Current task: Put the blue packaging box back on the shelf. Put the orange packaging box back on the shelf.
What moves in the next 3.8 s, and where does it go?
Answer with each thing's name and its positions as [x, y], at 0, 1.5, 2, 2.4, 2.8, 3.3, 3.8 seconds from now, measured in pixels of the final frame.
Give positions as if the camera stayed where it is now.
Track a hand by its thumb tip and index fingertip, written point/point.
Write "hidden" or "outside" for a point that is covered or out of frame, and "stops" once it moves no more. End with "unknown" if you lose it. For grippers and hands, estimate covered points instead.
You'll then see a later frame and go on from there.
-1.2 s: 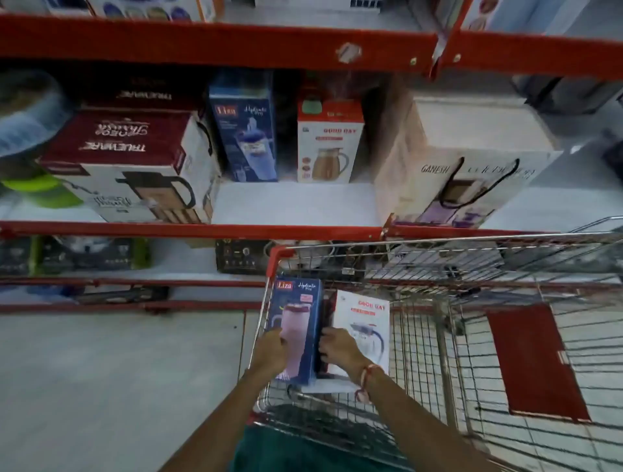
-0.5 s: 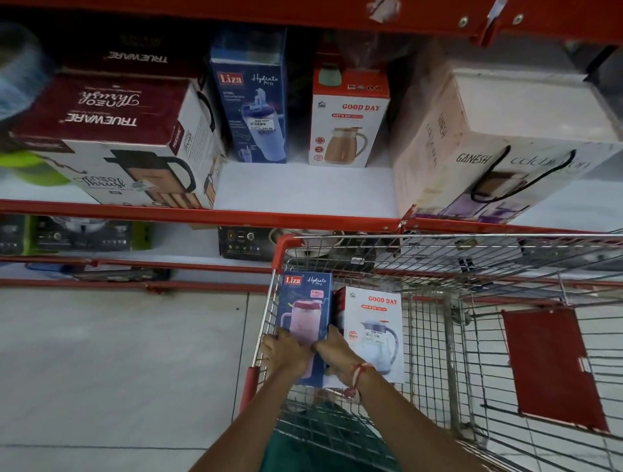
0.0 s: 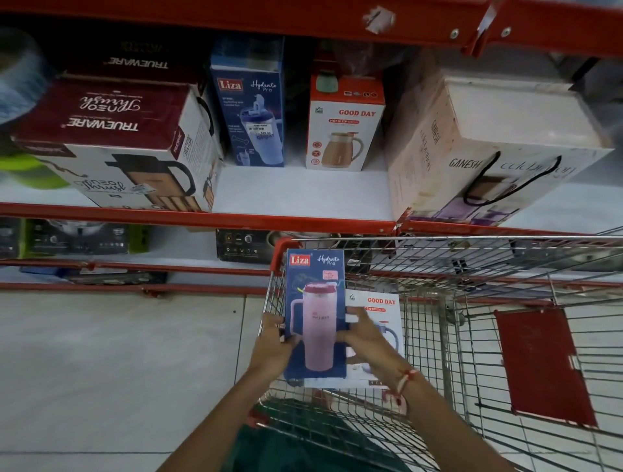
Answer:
blue Liza tumbler box: [315, 313] [239, 132] [242, 140] stops
orange and white Good Day jug box: [375, 331] [375, 331] [369, 335] [337, 321] [333, 299] [350, 163] [350, 158]
left hand: [300, 333]/[286, 323] [234, 188]/[214, 171] [342, 334]/[340, 328] [313, 340]/[312, 331] [308, 328]/[298, 310] [315, 209]/[304, 193] [311, 193]/[304, 179]
right hand: [333, 336]/[340, 313] [279, 185]/[287, 175] [374, 323]/[389, 328] [362, 331]/[371, 316] [359, 310]/[369, 295] [381, 204]/[394, 192] [373, 197]/[381, 187]

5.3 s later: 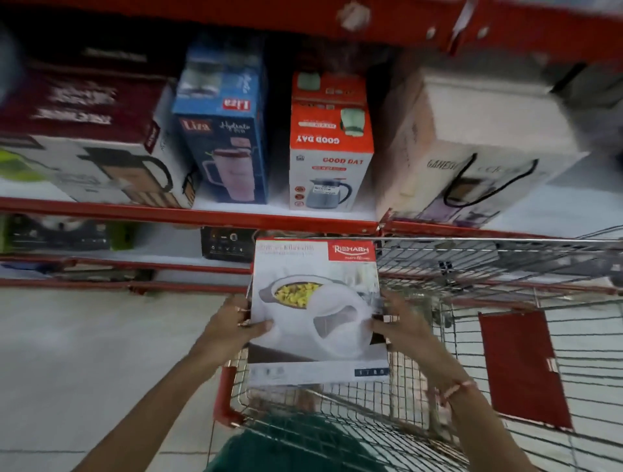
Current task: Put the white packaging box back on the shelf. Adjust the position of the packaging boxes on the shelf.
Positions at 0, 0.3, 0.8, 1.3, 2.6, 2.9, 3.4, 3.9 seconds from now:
blue Liza tumbler box: [224, 142] [224, 142] [224, 142] [224, 142] [218, 136] [212, 150] [198, 143] [204, 143]
white Rishabh casserole box: [316, 311] [304, 298] [298, 141] outside outside stops
left hand: [277, 324]/[264, 311] [250, 316]/[232, 300] [206, 193]/[153, 153] outside [160, 85]/[185, 97] [145, 93]/[185, 123] [218, 101]/[234, 100] [292, 127]/[309, 168]
right hand: [366, 323]/[370, 292] [366, 320]/[374, 274] [391, 183]/[437, 136] outside [218, 159]/[243, 98] [219, 172]/[234, 109] [309, 136]/[328, 105] [334, 177]/[350, 138]

